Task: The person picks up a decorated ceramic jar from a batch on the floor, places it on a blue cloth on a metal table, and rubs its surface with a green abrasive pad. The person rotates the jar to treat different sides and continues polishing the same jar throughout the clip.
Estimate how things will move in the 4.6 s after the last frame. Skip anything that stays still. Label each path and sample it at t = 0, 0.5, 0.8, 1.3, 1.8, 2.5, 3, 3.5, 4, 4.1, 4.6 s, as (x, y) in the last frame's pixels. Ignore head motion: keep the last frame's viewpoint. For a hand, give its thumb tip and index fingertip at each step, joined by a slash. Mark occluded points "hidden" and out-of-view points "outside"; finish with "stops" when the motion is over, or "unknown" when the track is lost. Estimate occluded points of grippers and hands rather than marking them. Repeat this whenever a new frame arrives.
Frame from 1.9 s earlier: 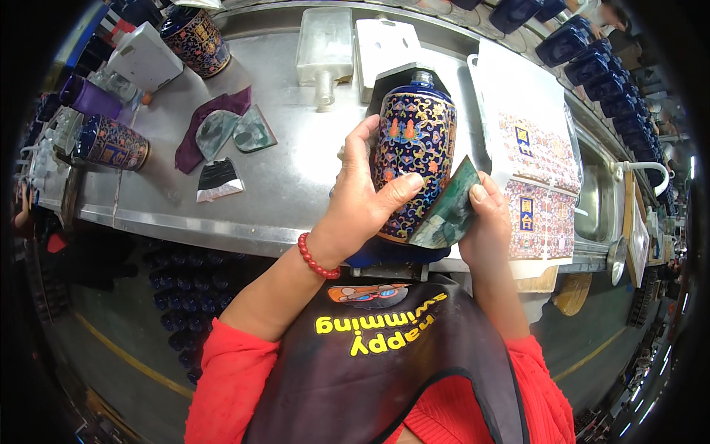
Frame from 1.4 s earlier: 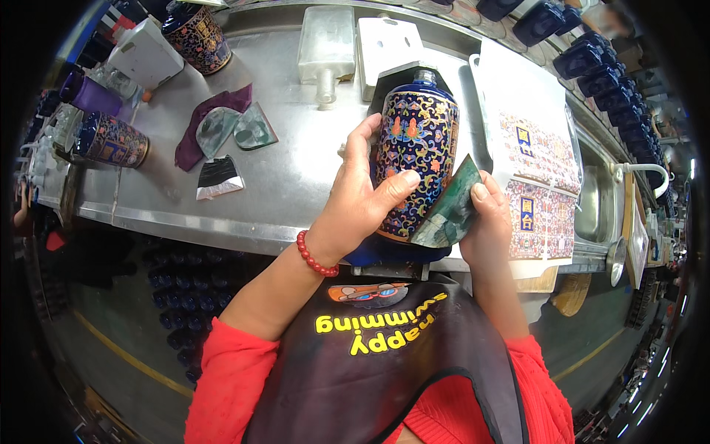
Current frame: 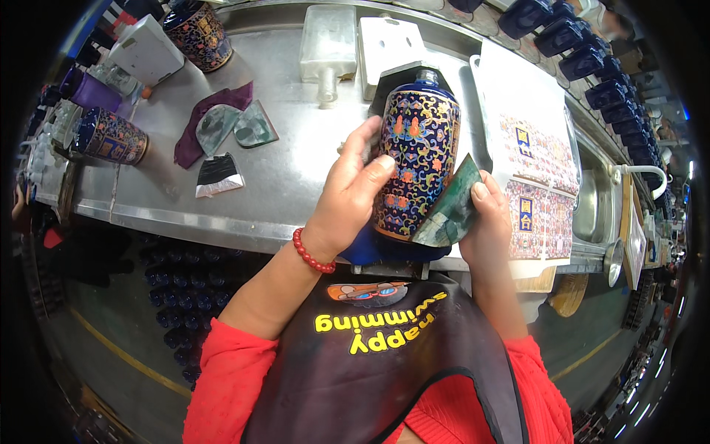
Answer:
left hand: (384, 159)/(373, 119) (407, 231)/(390, 170) (416, 248)/(405, 190) (410, 239)/(401, 185) (408, 235)/(401, 184) (412, 234)/(403, 180) (425, 242)/(409, 174) (430, 246)/(411, 173) (418, 239)/(406, 184) (416, 238)/(404, 185) (409, 177)/(390, 141)
right hand: (474, 185)/(460, 177) (475, 182)/(461, 176) (482, 181)/(465, 174) (480, 178)/(463, 172) (469, 191)/(468, 173) (452, 206)/(455, 191) (452, 190)/(458, 181) stops

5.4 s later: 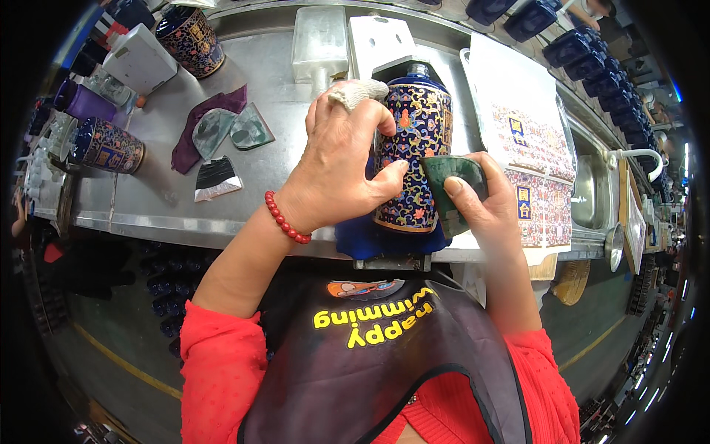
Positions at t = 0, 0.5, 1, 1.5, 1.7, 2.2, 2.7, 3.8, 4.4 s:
green abrasive pad: (451, 188) (452, 188) (452, 187) (452, 186) (475, 173) (454, 184) hidden hidden hidden
left hand: (393, 165)/(385, 129) (393, 180)/(408, 148) (390, 226)/(406, 190) (396, 228)/(403, 187) (389, 223)/(393, 171) (394, 222)/(389, 169) (416, 167)/(377, 110) (403, 159)/(378, 107) (408, 165)/(376, 102)
right hand: (444, 181)/(450, 171) (445, 180)/(450, 171) (444, 181)/(449, 171) (446, 183)/(449, 168) (467, 172)/(468, 144) (435, 205)/(419, 180) (450, 196)/(432, 173) (440, 194)/(424, 175) (439, 193)/(425, 175)

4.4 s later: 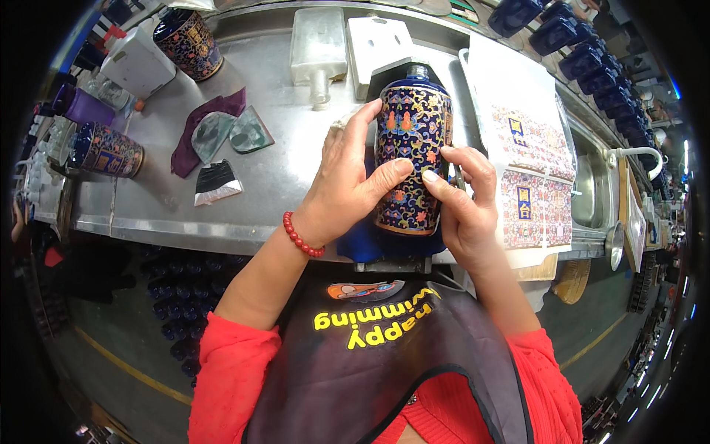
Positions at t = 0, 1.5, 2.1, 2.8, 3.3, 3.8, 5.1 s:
left hand: (408, 168)/(375, 104) (388, 171)/(388, 154) (404, 157)/(392, 139) (395, 157)/(391, 138) (400, 154)/(393, 138) (392, 152)/(390, 136) (407, 209)/(411, 169)
right hand: (439, 195)/(425, 177) (475, 171)/(453, 140) (466, 173)/(448, 144) (464, 177)/(448, 146) (464, 179)/(449, 145) (463, 178)/(450, 145) (465, 178)/(455, 147)

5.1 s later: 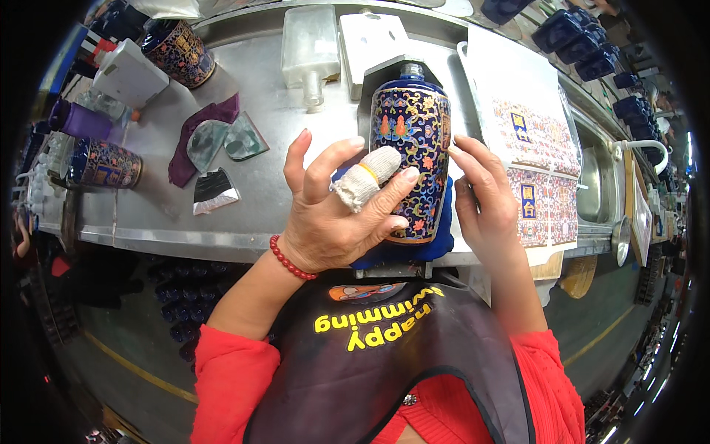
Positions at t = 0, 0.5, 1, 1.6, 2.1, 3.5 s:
green abrasive pad: hidden (472, 176) (439, 123) (456, 156) (457, 156) (468, 202)
left hand: (404, 216)/(407, 175) (403, 226)/(381, 170) (414, 255)/(396, 186) (419, 242)/(422, 189) (401, 229)/(370, 162) (413, 249)/(416, 194)
right hand: (466, 180)/(453, 149) (463, 175)/(470, 152) (433, 127)/(429, 99) (454, 146)/(457, 130) (452, 148)/(455, 126) (468, 194)/(466, 184)

